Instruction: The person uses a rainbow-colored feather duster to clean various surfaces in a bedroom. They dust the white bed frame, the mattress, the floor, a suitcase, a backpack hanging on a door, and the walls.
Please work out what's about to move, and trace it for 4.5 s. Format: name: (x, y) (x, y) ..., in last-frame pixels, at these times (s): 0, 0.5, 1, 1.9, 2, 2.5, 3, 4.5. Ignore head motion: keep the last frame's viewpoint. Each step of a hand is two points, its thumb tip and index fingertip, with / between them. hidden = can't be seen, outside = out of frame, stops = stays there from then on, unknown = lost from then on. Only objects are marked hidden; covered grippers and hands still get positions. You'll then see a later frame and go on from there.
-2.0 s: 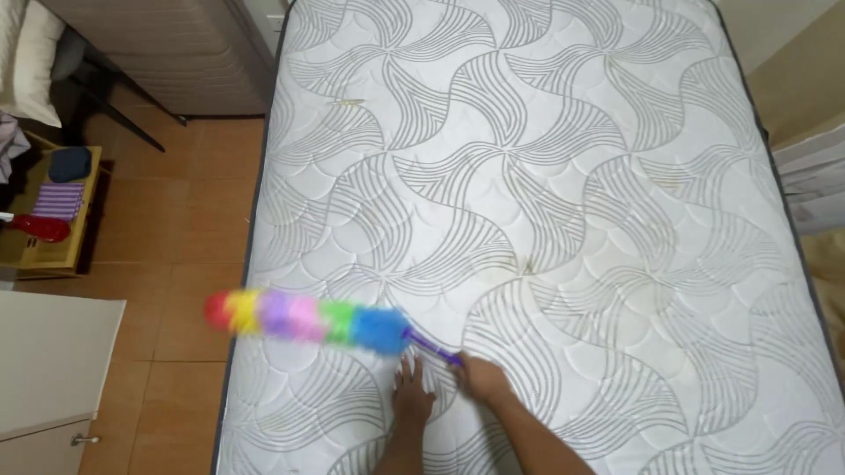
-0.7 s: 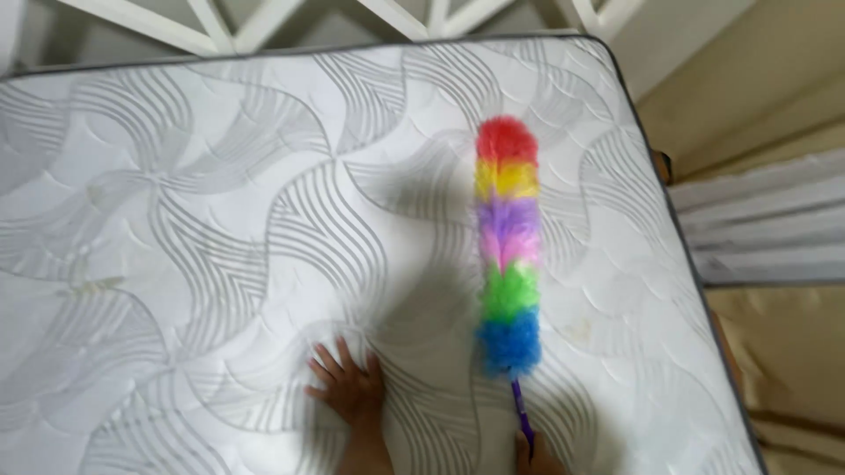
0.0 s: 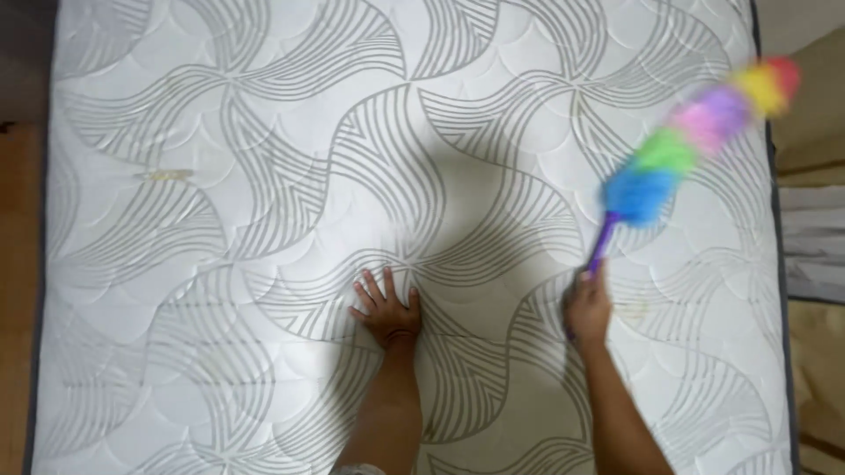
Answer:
rainbow feather duster with purple handle: (668, 156) (672, 168) (462, 171) (641, 109) (802, 195) (184, 224) (710, 214) (414, 332)
left hand: (412, 289)/(384, 270) (409, 287)/(381, 266) (410, 289)/(382, 268) (412, 290)/(383, 269) (413, 289)/(385, 269) (402, 289)/(373, 270) (399, 285)/(372, 265) outside/(376, 462)
right hand: (582, 276)/(595, 259) (579, 272)/(589, 252) (543, 306)/(542, 282) (618, 259)/(611, 255) (709, 261)/(700, 255) (332, 309)/(319, 289) (606, 318)/(607, 306) outside/(439, 452)

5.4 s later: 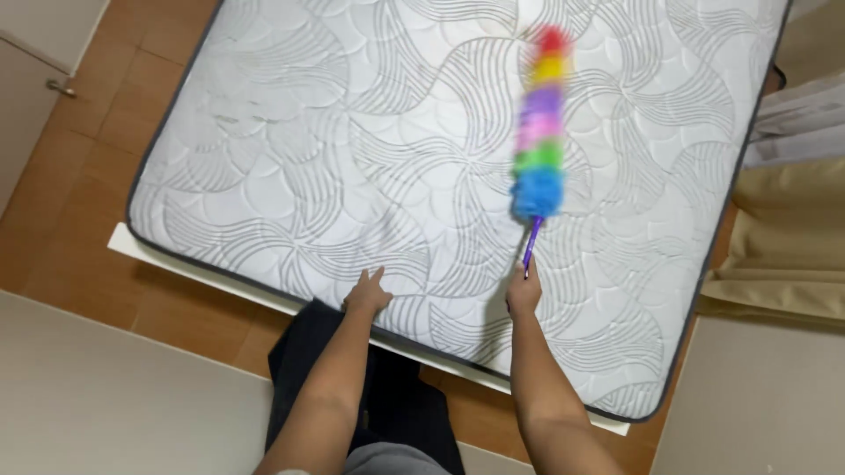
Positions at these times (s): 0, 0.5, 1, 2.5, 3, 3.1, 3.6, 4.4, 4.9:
rainbow feather duster with purple handle: (539, 153) (142, 285) (195, 231) (325, 238) (611, 430) (632, 451) (506, 355) (615, 356) (701, 375)
left hand: (394, 290)/(381, 262) (218, 281)/(241, 288) (211, 245)/(239, 250) (306, 354)/(304, 339) (256, 288)/(258, 277) (265, 292)/(266, 283) (398, 365)/(398, 349) (648, 385)/(649, 398) (723, 427)/(705, 411)
right hand: (519, 261)/(532, 250) (291, 342)/(284, 342) (314, 365)/(310, 388) (405, 335)/(406, 316) (511, 451)/(499, 445) (526, 447)/(523, 438) outside/(470, 472) outside outside

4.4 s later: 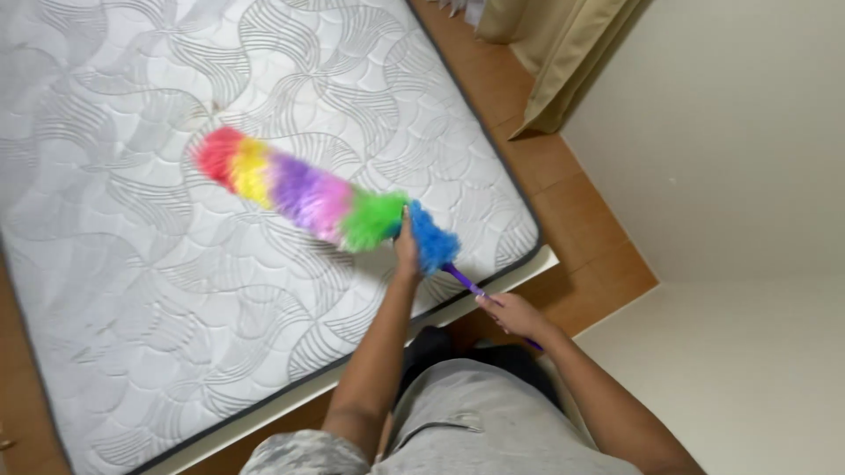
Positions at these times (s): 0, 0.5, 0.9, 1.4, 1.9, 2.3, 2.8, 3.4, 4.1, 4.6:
rainbow feather duster with purple handle: (367, 220) (464, 173) (551, 161) (516, 257) (453, 35) (423, 130) outside outside outside outside
left hand: (405, 215)/(426, 220) (501, 188)/(494, 189) (574, 181)/(571, 178) (512, 252)/(515, 253) (485, 203)/(481, 206) (460, 119)/(452, 124) (441, 52)/(438, 61) outside outside outside
right hand: (476, 303)/(489, 321) (554, 245)/(564, 270) (667, 210)/(665, 224) (625, 189)/(619, 187) (535, 85)/(543, 97) (514, 82)/(517, 82) outside outside outside outside

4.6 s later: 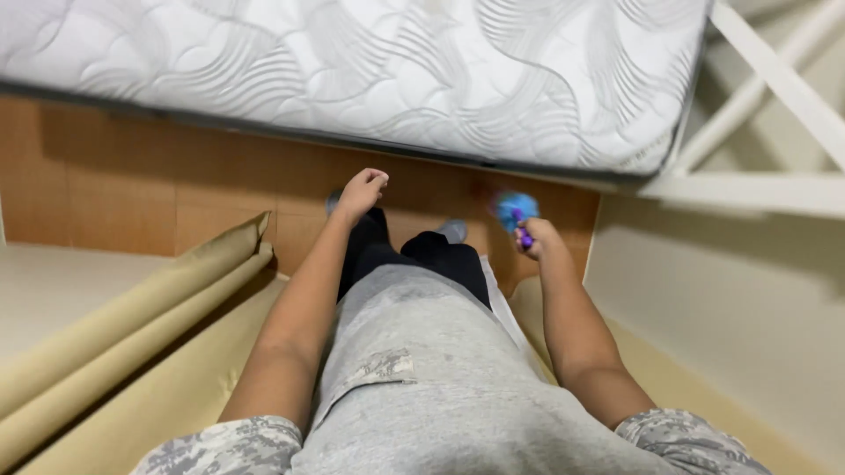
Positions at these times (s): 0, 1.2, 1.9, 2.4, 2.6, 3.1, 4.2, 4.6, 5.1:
rainbow feather duster with purple handle: (515, 211) (19, 76) outside outside outside outside outside outside outside
left hand: (386, 176)/(388, 179) (99, 174)/(109, 176) outside outside outside outside outside outside outside
right hand: (518, 219)/(517, 224) (107, 102)/(119, 111) outside outside outside outside outside outside outside

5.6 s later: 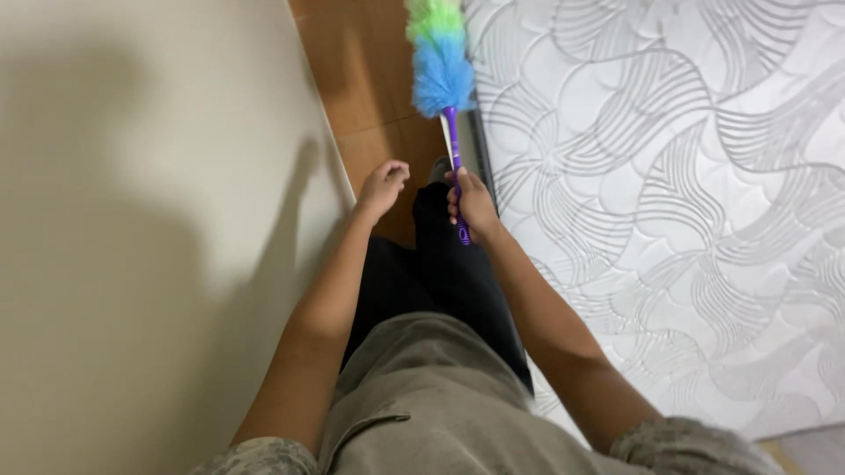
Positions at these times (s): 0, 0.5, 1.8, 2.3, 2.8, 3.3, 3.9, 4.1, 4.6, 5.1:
rainbow feather duster with purple handle: (440, 45) outside outside outside outside outside outside outside outside outside
left hand: (407, 176)/(408, 174) outside/(388, 4) outside outside outside outside outside outside outside outside
right hand: (461, 169)/(447, 177) outside outside outside outside outside outside outside outside outside

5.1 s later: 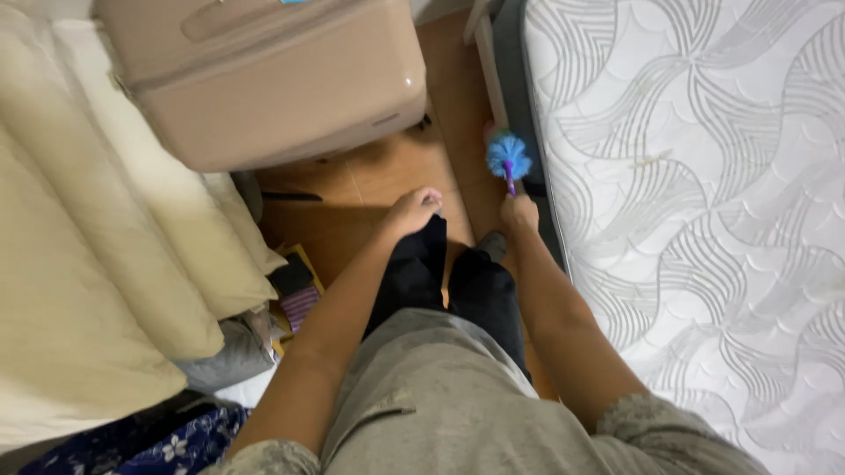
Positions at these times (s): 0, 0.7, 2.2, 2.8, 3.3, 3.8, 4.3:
rainbow feather duster with purple handle: (506, 153) (526, 21) hidden outside (332, 277) outside hidden
left hand: (442, 207)/(441, 202) (513, 89)/(506, 98) unknown
right hand: (508, 192)/(514, 205) (562, 209)/(557, 229) unknown

